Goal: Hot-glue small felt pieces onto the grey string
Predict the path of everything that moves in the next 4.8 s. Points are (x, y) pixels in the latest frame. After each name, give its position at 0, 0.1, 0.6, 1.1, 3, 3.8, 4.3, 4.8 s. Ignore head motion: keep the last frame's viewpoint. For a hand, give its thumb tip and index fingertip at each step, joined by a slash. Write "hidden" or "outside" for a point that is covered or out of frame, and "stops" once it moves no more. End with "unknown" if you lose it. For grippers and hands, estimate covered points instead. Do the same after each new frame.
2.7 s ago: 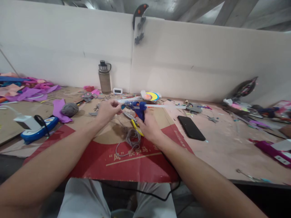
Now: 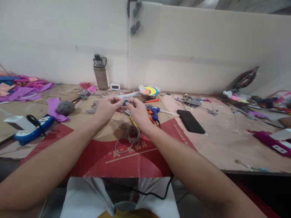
blue hot glue gun: (154, 111) (154, 111) (154, 111) (154, 111) hidden (135, 99) stops
small blue felt piece: (126, 102) (125, 102) (126, 103) (126, 101) (113, 95) (116, 97) stops
left hand: (125, 101)/(124, 103) (125, 100)/(123, 102) (125, 101)/(125, 102) (124, 101)/(123, 102) (112, 95)/(110, 97) (116, 97)/(115, 98) stops

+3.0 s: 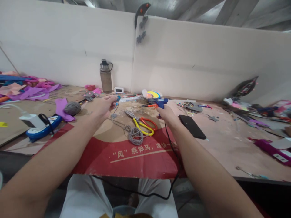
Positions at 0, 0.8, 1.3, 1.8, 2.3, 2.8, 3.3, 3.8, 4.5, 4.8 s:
blue hot glue gun: hidden (141, 102) (140, 103) (140, 103) (140, 103) (140, 103) (141, 102) (141, 103) (149, 101) (152, 108)
small blue felt piece: (119, 98) (122, 100) (123, 100) (123, 101) (122, 101) (122, 101) (123, 100) (122, 100) (120, 98) (125, 100)
left hand: (119, 98)/(116, 99) (122, 100)/(120, 101) (123, 100)/(121, 101) (123, 100)/(121, 101) (123, 99)/(120, 102) (123, 99)/(120, 101) (123, 100)/(120, 102) (122, 99)/(120, 100) (121, 98)/(118, 99) (125, 100)/(123, 101)

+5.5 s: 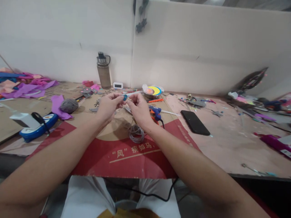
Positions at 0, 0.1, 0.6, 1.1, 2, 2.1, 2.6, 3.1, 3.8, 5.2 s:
small blue felt piece: (125, 97) (126, 99) (127, 99) (128, 102) (129, 105) (129, 105) (128, 105) (130, 107) (130, 105) (105, 93)
left hand: (125, 97)/(123, 98) (125, 97)/(124, 98) (127, 99)/(125, 99) (128, 102)/(126, 102) (130, 106)/(130, 104) (129, 106)/(129, 105) (129, 106)/(128, 106) (131, 109)/(132, 107) (131, 106)/(131, 104) (104, 92)/(104, 92)
right hand: (127, 101)/(130, 99) (129, 101)/(129, 100) (130, 102)/(129, 101) (131, 100)/(131, 101) (131, 102)/(131, 104) (130, 102)/(130, 104) (130, 102)/(130, 104) (131, 104)/(131, 105) (134, 102)/(134, 104) (132, 87)/(129, 93)

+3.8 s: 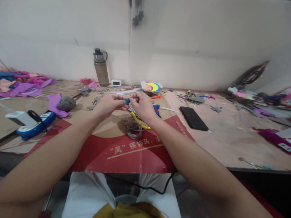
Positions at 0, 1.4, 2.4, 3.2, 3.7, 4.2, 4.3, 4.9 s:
blue hot glue gun: (156, 108) hidden hidden (142, 91) (139, 93) stops
small blue felt piece: (127, 102) (102, 90) (116, 89) (120, 93) (121, 94) (120, 94) (120, 94) (118, 92)
left hand: (128, 102)/(128, 101) (101, 89)/(101, 89) (114, 88)/(114, 89) (117, 92)/(117, 92) (119, 92)/(118, 93) (120, 92)/(118, 94) (119, 92)/(118, 94) (117, 91)/(116, 93)
right hand: (131, 98)/(131, 100) (128, 82)/(126, 88) unknown

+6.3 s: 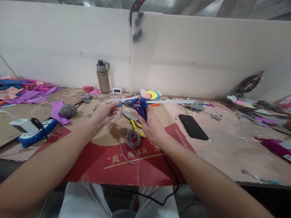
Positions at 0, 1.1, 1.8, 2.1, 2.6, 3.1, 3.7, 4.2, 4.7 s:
blue hot glue gun: (139, 105) (139, 106) (139, 106) (139, 106) (152, 106) (157, 116) stops
small blue felt piece: (121, 104) (120, 104) (121, 105) (119, 104) (122, 105) (124, 108) (124, 106) (125, 108) (126, 108)
left hand: (120, 103)/(119, 104) (121, 103)/(119, 105) (121, 103)/(120, 105) (119, 102)/(118, 104) (121, 105)/(120, 106) (124, 107)/(124, 105) (124, 105)/(123, 103) (126, 107)/(123, 107) (127, 107)/(125, 107)
right hand: (138, 115)/(138, 104) (139, 115)/(138, 105) (139, 116)/(138, 105) (138, 116)/(138, 106) (151, 112)/(152, 111) (131, 108)/(134, 105) (128, 108)/(128, 109) stops

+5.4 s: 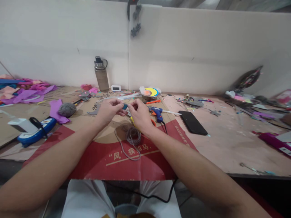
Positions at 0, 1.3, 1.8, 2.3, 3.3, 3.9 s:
small blue felt piece: (125, 107) (127, 111) (129, 109) (129, 110) (128, 112) (115, 99)
left hand: (126, 105)/(124, 106) (127, 110)/(127, 112) (116, 104)/(117, 103) (127, 107)/(127, 108) (128, 111)/(128, 112) (113, 100)/(114, 100)
right hand: (129, 105)/(131, 107) (130, 108)/(130, 111) (132, 106)/(132, 110) (132, 107)/(133, 111) (130, 109)/(130, 111) (128, 109)/(127, 114)

